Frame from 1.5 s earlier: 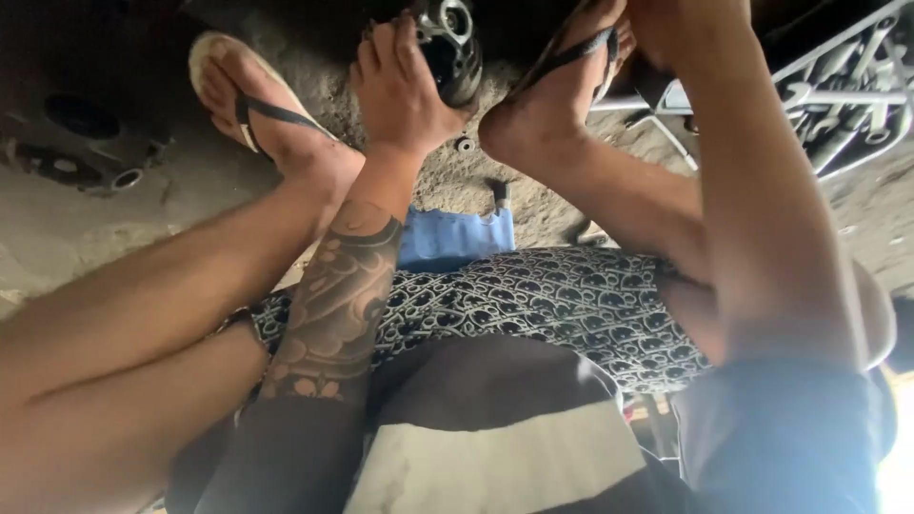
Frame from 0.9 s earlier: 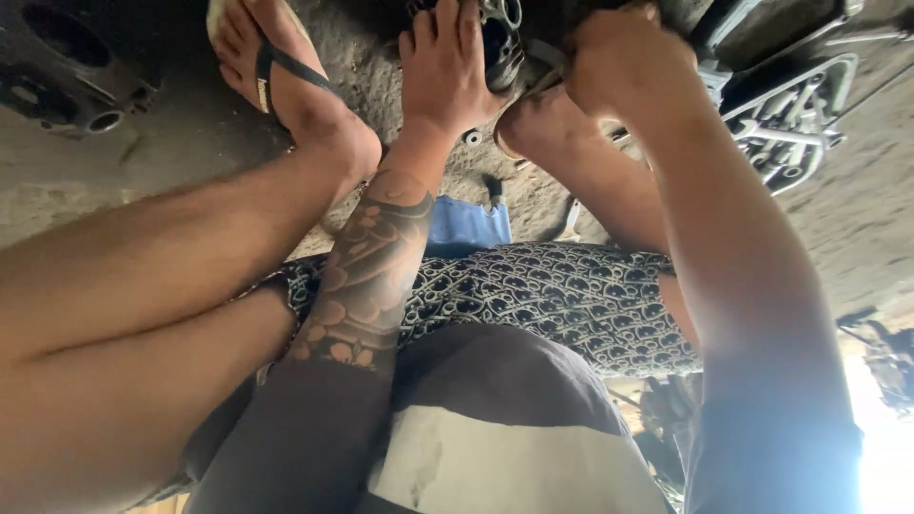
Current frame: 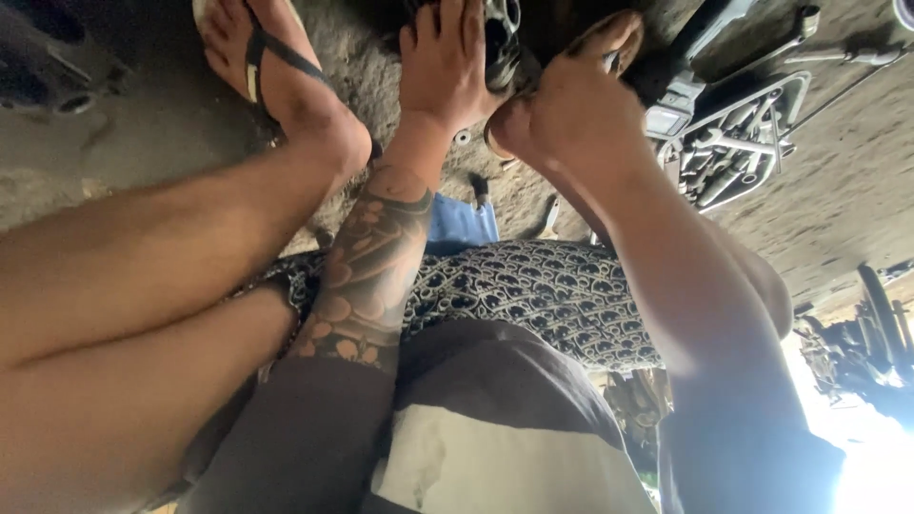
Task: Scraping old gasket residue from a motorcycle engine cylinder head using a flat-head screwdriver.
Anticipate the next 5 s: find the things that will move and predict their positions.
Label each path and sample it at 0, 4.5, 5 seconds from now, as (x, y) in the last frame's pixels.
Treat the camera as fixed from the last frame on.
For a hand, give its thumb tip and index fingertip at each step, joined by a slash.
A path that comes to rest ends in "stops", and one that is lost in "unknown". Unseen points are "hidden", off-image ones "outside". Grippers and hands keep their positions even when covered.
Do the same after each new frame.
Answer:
finned metal cylinder head: (494, 40) outside outside
left hand: (500, 78)/outside outside outside

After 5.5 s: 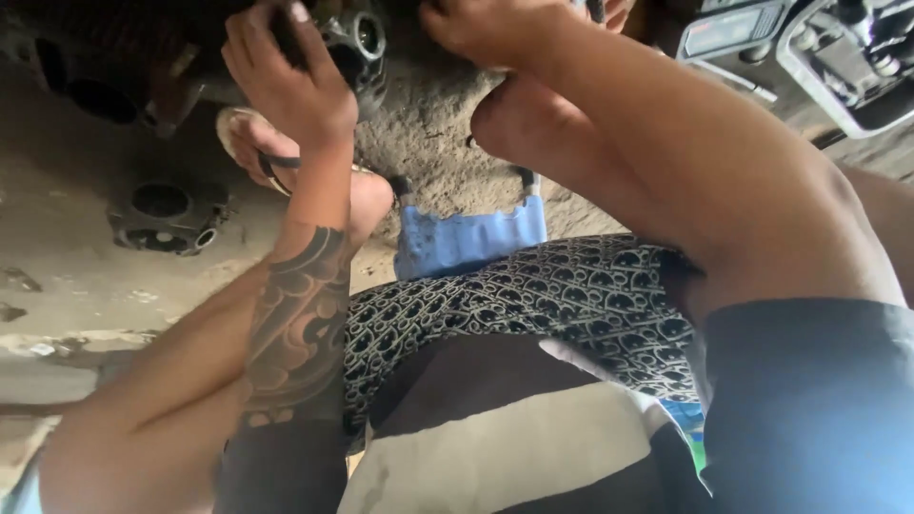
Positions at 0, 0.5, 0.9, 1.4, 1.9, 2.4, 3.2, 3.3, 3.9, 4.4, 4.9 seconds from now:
finned metal cylinder head: (347, 51) (338, 26) (346, 35) (355, 111) (381, 271) (349, 266) (379, 267) (370, 247) (365, 255) (328, 221) (332, 166)
yellow-handled flat scraping tool: hidden outside outside (661, 159) (613, 249) (534, 226) (603, 200) (615, 246) (623, 219) (584, 215) (504, 214)
left hand: (301, 18)/(287, 4) (287, 7)/outside (360, 42)/outside (375, 170)/(334, 83) (415, 285)/(386, 254) (409, 279)/(341, 255) (387, 308)/(347, 233) (385, 292)/(335, 215) (386, 312)/(344, 240) (369, 301)/(322, 232) (355, 281)/(338, 210)
right hand: (454, 21)/(443, 11) (443, 16)/(443, 10) (462, 7)/(473, 15) (621, 122)/(624, 123) (599, 247)/(568, 199) (495, 249)/(482, 235) (551, 224)/(527, 180) (553, 219)/(539, 187) (557, 227)/(541, 220) (535, 241)/(535, 246) (486, 218)/(485, 243)

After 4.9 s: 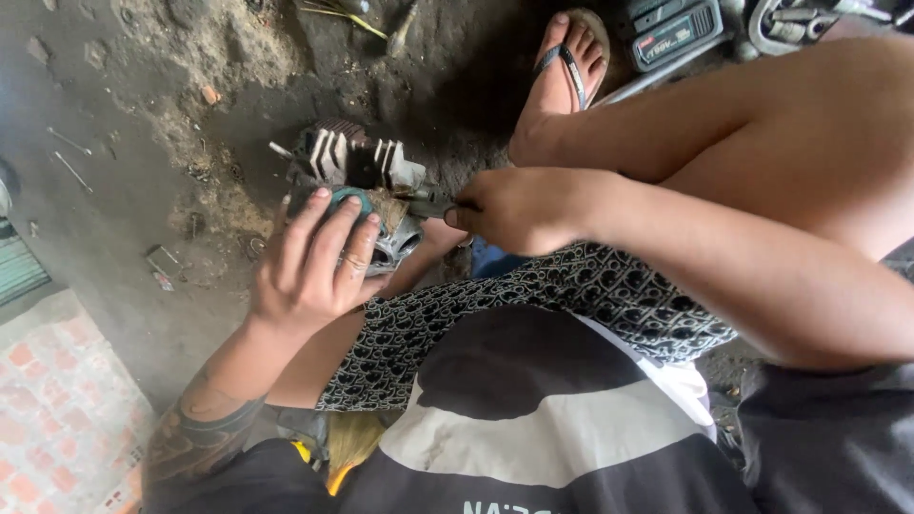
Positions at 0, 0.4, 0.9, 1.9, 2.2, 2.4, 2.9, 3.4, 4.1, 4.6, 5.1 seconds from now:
finned metal cylinder head: (374, 197) (370, 199) (375, 199) (371, 207) (377, 212) (377, 212) (377, 214) (368, 219) (361, 246) (340, 259) (372, 311)
yellow-handled flat scraping tool: (478, 214) (471, 215) (477, 222) (513, 228) (512, 220) (511, 231) (506, 226) (499, 217) (523, 242) (504, 245) (504, 193)
left hand: (398, 267)/(374, 217) (394, 269)/(377, 219) (399, 269)/(380, 217) (407, 265)/(374, 208) (403, 263)/(372, 211) (405, 264)/(374, 211) (386, 246)/(368, 200) (398, 248)/(357, 213) (386, 316)/(376, 271) (368, 306)/(368, 281) (396, 383)/(355, 328)
right hand: (457, 213)/(477, 239) (451, 233)/(467, 242) (452, 219)/(469, 235) (491, 212)/(500, 229) (481, 208)/(494, 226) (486, 215)/(493, 229) (479, 208)/(496, 225) (484, 204)/(495, 224) (481, 251)/(503, 241) (480, 233)/(490, 235) (467, 208)/(487, 207)

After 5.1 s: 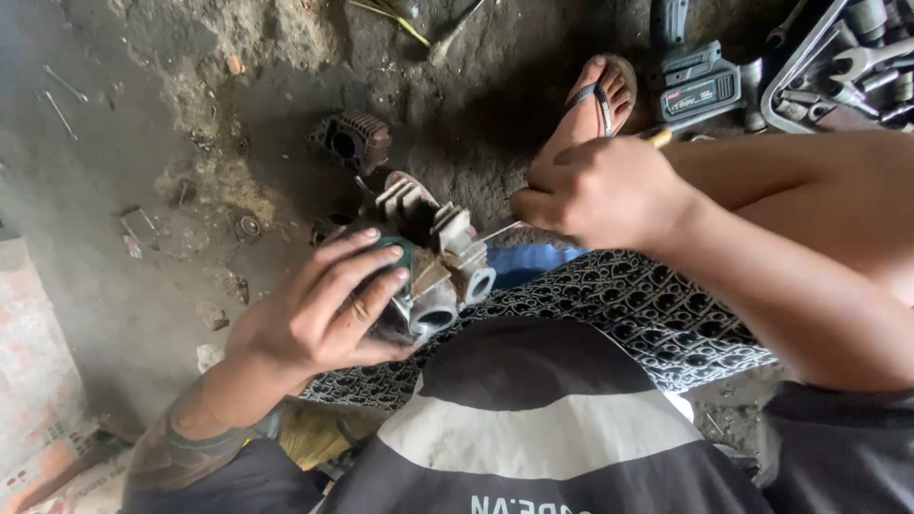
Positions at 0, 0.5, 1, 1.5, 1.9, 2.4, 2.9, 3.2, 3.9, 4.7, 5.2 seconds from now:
finned metal cylinder head: (424, 261) (437, 283) (440, 273) (439, 282) (440, 278) (450, 291) (446, 289) (452, 295) (464, 306) (456, 309) (472, 313)
yellow-handled flat scraping tool: (564, 188) (560, 215) (551, 213) (555, 218) (547, 216) (554, 234) (534, 218) (556, 235) (574, 247) (571, 237) (576, 246)
left hand: (428, 337)/(407, 272) (431, 363)/(405, 292) (442, 338)/(403, 260) (445, 346)/(412, 273) (453, 335)/(415, 259) (446, 362)/(422, 290) (456, 352)/(415, 279) (455, 358)/(423, 284) (463, 363)/(433, 297) (458, 367)/(418, 295) (462, 361)/(433, 287)
right hand: (529, 194)/(543, 199) (529, 223)/(543, 222) (524, 203)/(529, 198) (517, 233)/(544, 229) (530, 202)/(532, 208) (532, 246)/(542, 244) (508, 202)/(512, 210) (536, 234)/(543, 225) (547, 222)/(552, 222) (537, 220)/(547, 217) (542, 226)/(561, 223)

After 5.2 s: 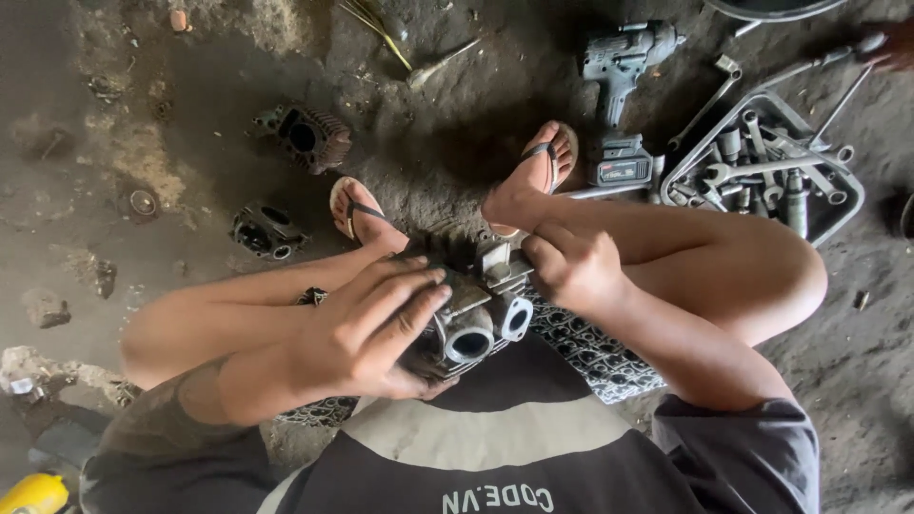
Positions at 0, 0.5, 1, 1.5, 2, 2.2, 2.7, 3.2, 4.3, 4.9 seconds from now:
finned metal cylinder head: (474, 308) (440, 281) (456, 283) (464, 292) (460, 288) (461, 287) (457, 285) (450, 282) (440, 179) (441, 171)
yellow-handled flat scraping tool: (550, 264) (541, 251) (547, 257) (564, 246) (540, 250) (546, 261) (563, 244) (557, 254) hidden (591, 196)
left hand: (449, 355)/(451, 278) (432, 326)/(430, 262) (448, 336)/(441, 268) (444, 344)/(441, 282) (454, 335)/(440, 261) (447, 335)/(442, 265) (444, 342)/(436, 271) (435, 344)/(432, 271) (421, 217)/(435, 164) (445, 213)/(440, 148)
right hand: (525, 242)/(537, 243) (524, 251)/(518, 243) (531, 256)/(533, 247) (547, 240)/(560, 233) (517, 226)/(524, 232) (527, 234)/(534, 238) (532, 231)/(545, 239) (522, 266)/(539, 268) (696, 216)/(725, 214) (572, 212)/(590, 201)

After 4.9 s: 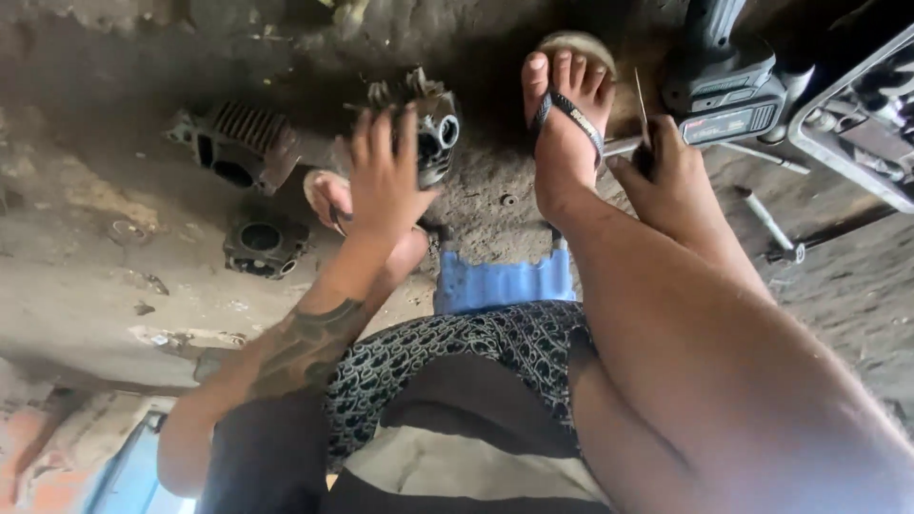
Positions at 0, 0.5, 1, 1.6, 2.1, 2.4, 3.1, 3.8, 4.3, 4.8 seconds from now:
finned metal cylinder head: (426, 128) (392, 127) (433, 144) (429, 134) (422, 170) (432, 172) (445, 134) (450, 119) (469, 102) (465, 109)
yellow-handled flat scraping tool: (646, 140) (613, 99) (626, 92) (635, 61) (596, 91) (574, 109) (526, 146) (510, 94) (527, 53) (490, 23)
left hand: (445, 180)/(416, 102) (422, 141)/(425, 106) (424, 188)/(421, 119) (453, 168)/(398, 129) (440, 205)/(425, 186) (447, 216)/(439, 206) (459, 198)/(446, 167) (450, 145)/(387, 119) (475, 159)/(408, 147) (501, 154)/(414, 108)
right hand: (618, 168)/(644, 146) (603, 129)/(621, 92) (615, 109)/(633, 72) (622, 70)/(628, 30) (632, 56)/(643, 30) (626, 80)/(633, 46) (530, 154)/(529, 134) (484, 144)/(507, 85) (519, 92)/(507, 65) (483, 60)/(483, 26)

